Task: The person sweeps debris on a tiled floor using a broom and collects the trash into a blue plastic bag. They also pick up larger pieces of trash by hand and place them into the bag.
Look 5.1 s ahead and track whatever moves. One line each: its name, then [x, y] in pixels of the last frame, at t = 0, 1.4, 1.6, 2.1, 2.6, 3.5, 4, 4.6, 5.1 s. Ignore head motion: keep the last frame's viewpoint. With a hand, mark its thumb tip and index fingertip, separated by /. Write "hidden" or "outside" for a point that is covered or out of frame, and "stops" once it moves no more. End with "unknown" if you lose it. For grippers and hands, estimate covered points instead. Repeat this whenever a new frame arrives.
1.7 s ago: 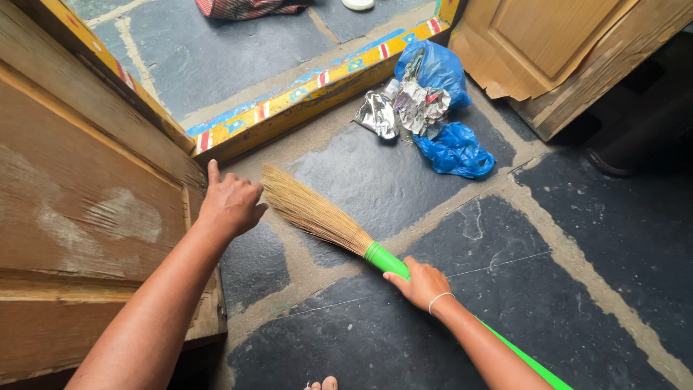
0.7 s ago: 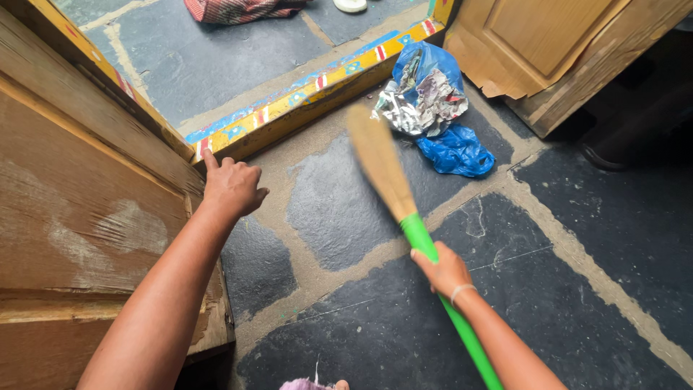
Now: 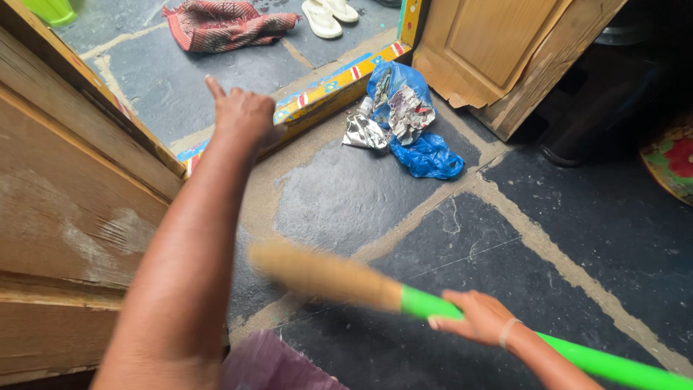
grass broom with green handle: [422, 304] [398, 230] [385, 198] [349, 191] [382, 206] [439, 298] [424, 218] [456, 183] [416, 167]
crumpled silver foil wrapper: [364, 131] [364, 131] [364, 131] [364, 131] [364, 131] [364, 131] [364, 131] [358, 123] [356, 114]
left hand: [281, 132]/[264, 122] [321, 162]/[320, 162] [253, 168]/[254, 170] [216, 189]/[205, 182] [248, 168]/[235, 162] [252, 180]/[238, 171] [235, 198]/[222, 186] [245, 187]/[234, 176] [238, 188]/[226, 177]
right hand: [434, 325]/[449, 314] [427, 248]/[450, 236] [417, 216]/[437, 204] [368, 205]/[387, 192] [413, 230]/[433, 221] [472, 299]/[475, 270] [456, 232]/[472, 215] [483, 205]/[503, 187] [436, 193]/[451, 187]

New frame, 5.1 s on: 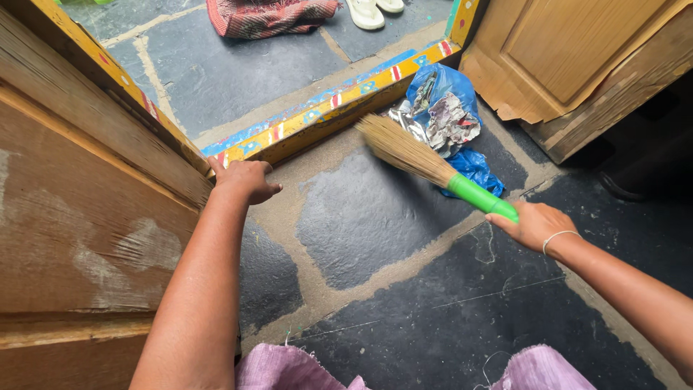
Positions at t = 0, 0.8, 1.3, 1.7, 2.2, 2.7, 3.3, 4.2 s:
grass broom with green handle: [468, 191] [452, 187] [343, 237] [359, 214] [422, 219] [450, 196] [503, 230] [431, 251]
left hand: [279, 190]/[267, 177] [282, 183]/[272, 170] [277, 167]/[266, 163] [262, 185]/[247, 178] [288, 172]/[277, 168] [265, 181]/[256, 177] [269, 180]/[257, 174] [336, 154]/[321, 143]
right hand: [488, 224]/[505, 217] [469, 209]/[496, 207] [367, 258]/[386, 242] [357, 229]/[375, 213] [418, 237]/[440, 224] [441, 208]/[466, 199] [499, 255]/[519, 242] [435, 263]/[438, 245]

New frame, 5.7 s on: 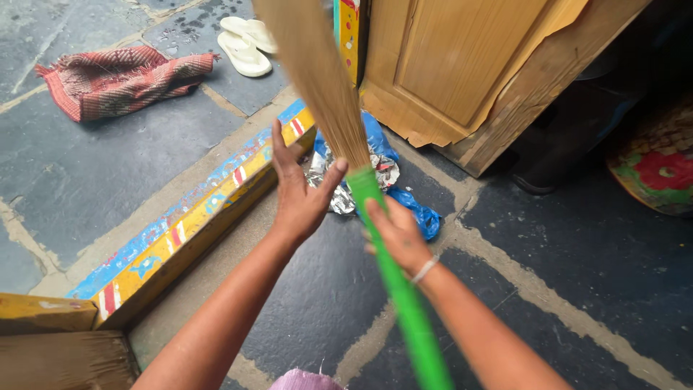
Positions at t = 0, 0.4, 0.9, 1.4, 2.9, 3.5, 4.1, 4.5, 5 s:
grass broom with green handle: [365, 191] [355, 234] [348, 265] [298, 215] [376, 252] [371, 236] [413, 269] [339, 214] [354, 253]
large blue plastic bag stuffed with trash: [374, 135] [374, 135] [374, 135] [349, 113] [374, 118] [374, 118] [374, 118] [381, 121] [378, 133]
small crumpled blue plastic bag: [416, 214] [416, 214] [393, 210] [333, 167] [391, 190] [391, 190] [391, 190] [361, 172] [386, 198]
crumpled newspaper ball: [382, 171] [382, 171] [382, 171] [326, 128] [366, 151] [366, 151] [366, 151] [351, 145] [372, 166]
crumpled silver foil wrapper: [337, 196] [337, 196] [337, 196] [289, 180] [318, 190] [318, 190] [318, 190] [318, 189] [312, 201]
left hand: [342, 162]/[282, 121] [371, 258]/[352, 230] [359, 276]/[339, 262] [311, 219]/[288, 216] [384, 269]/[368, 247] [382, 246]/[361, 227] [423, 284]/[404, 262] [353, 219]/[329, 212] [366, 258]/[345, 249]
right hand: [366, 205]/[360, 212] [482, 251]/[475, 243] [480, 313]/[518, 295] [448, 312]/[497, 285] [550, 306]/[555, 295] [573, 326]/[574, 324] [497, 343]/[539, 302] [497, 344]/[543, 304] [505, 345]/[527, 310]

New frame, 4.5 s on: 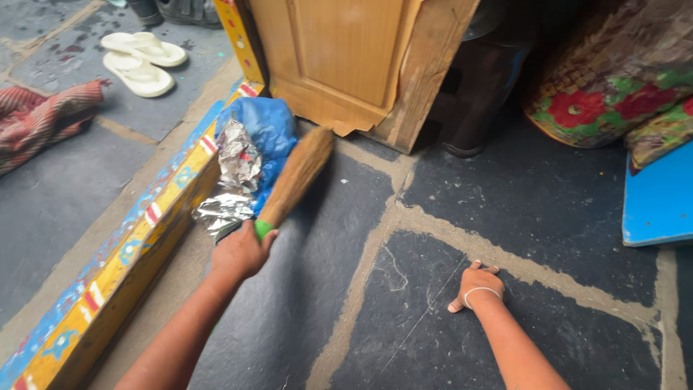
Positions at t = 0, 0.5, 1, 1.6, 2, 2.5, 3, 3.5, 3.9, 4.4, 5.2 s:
grass broom with green handle: [262, 230] [288, 265] [293, 277] [338, 274] [273, 252] [287, 274] [251, 208] [340, 330] [288, 278] [283, 258] [268, 243]
small crumpled blue plastic bag: [266, 182] [297, 203] [297, 203] [297, 203] [260, 211] [285, 222] stops
crumpled newspaper ball: [238, 158] [254, 180] [254, 180] [254, 180] [229, 186] [232, 210] stops
crumpled silver foil wrapper: [223, 212] [214, 231] stops
left hand: [276, 231]/[251, 230] [300, 267]/[279, 263] [306, 280]/[283, 274] [349, 281]/[329, 273] [282, 252]/[263, 249] [303, 274]/[282, 272] [278, 211]/[252, 205] [354, 353]/[331, 320] [304, 292]/[277, 280] [298, 272]/[273, 263] [284, 240]/[275, 248]
right hand: [450, 308]/[483, 258] [458, 307]/[471, 267] [456, 302]/[468, 275] [459, 305]/[468, 275] [458, 304]/[467, 273] [454, 304]/[463, 272] [411, 284]/[420, 247] [482, 274]/[502, 258] [484, 278]/[498, 260] [484, 275]/[494, 258] [463, 276]/[476, 257]

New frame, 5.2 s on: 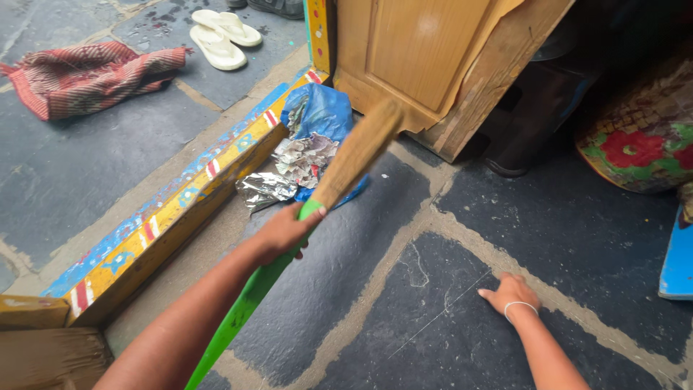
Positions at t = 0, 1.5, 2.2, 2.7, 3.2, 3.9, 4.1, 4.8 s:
grass broom with green handle: [310, 211] [377, 228] [332, 313] [391, 260] [346, 279] [416, 281] [402, 273] [415, 243]
small crumpled blue plastic bag: [349, 190] [333, 182] stops
crumpled newspaper ball: [304, 159] [315, 149] [342, 142] stops
crumpled silver foil wrapper: [265, 190] [284, 172] [296, 181] [318, 166] [316, 182] stops
left hand: [326, 210]/[314, 219] [206, 179]/[201, 181] [208, 182]/[202, 182] [193, 184]/[189, 186] [203, 187]/[198, 188] [214, 192]/[207, 193] [212, 192]/[205, 193] [206, 204]/[200, 206]
right hand: [483, 292]/[500, 277] [386, 245]/[403, 232] [349, 329]/[362, 304] [401, 284]/[416, 269] [358, 297]/[368, 272] [422, 297]/[439, 276] [407, 292]/[429, 279] [415, 256]/[439, 252]

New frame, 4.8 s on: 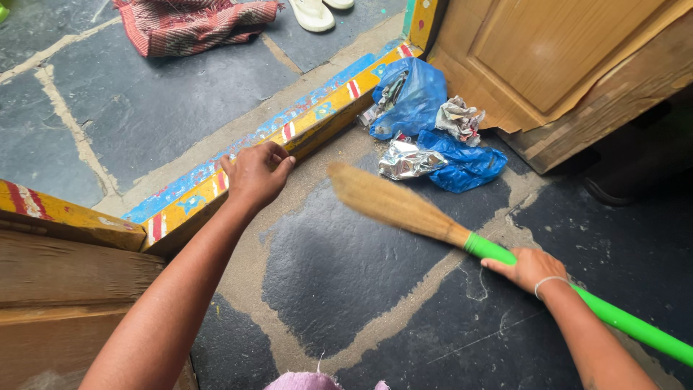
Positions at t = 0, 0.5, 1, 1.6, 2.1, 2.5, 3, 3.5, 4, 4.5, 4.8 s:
grass broom with green handle: [485, 249] [486, 230] [409, 258] [335, 300] [487, 223] [313, 299] [434, 240] [455, 234] [501, 329] [472, 350] [514, 244]
crumpled silver foil wrapper: [409, 160] [428, 138] [414, 162] [414, 162] [430, 154] [420, 156] stops
left hand: [291, 160]/[283, 161] [292, 158]/[285, 158] [291, 153]/[286, 154] [308, 153]/[300, 152] [271, 158]/[266, 157] [292, 154]/[284, 151] [257, 151]/[252, 150] [280, 153]/[272, 149] [326, 135]/[314, 124] [330, 145]/[316, 120] [290, 177]/[277, 155]
right hand: [483, 263]/[508, 265] [487, 246]/[510, 261] [417, 279]/[442, 262] [343, 320]/[368, 299] [486, 246]/[520, 249] [322, 313]/[346, 289] [440, 268]/[469, 261] [458, 250]/[486, 246] [523, 349]/[534, 316] [492, 366]/[495, 328] [517, 270]/[542, 252]

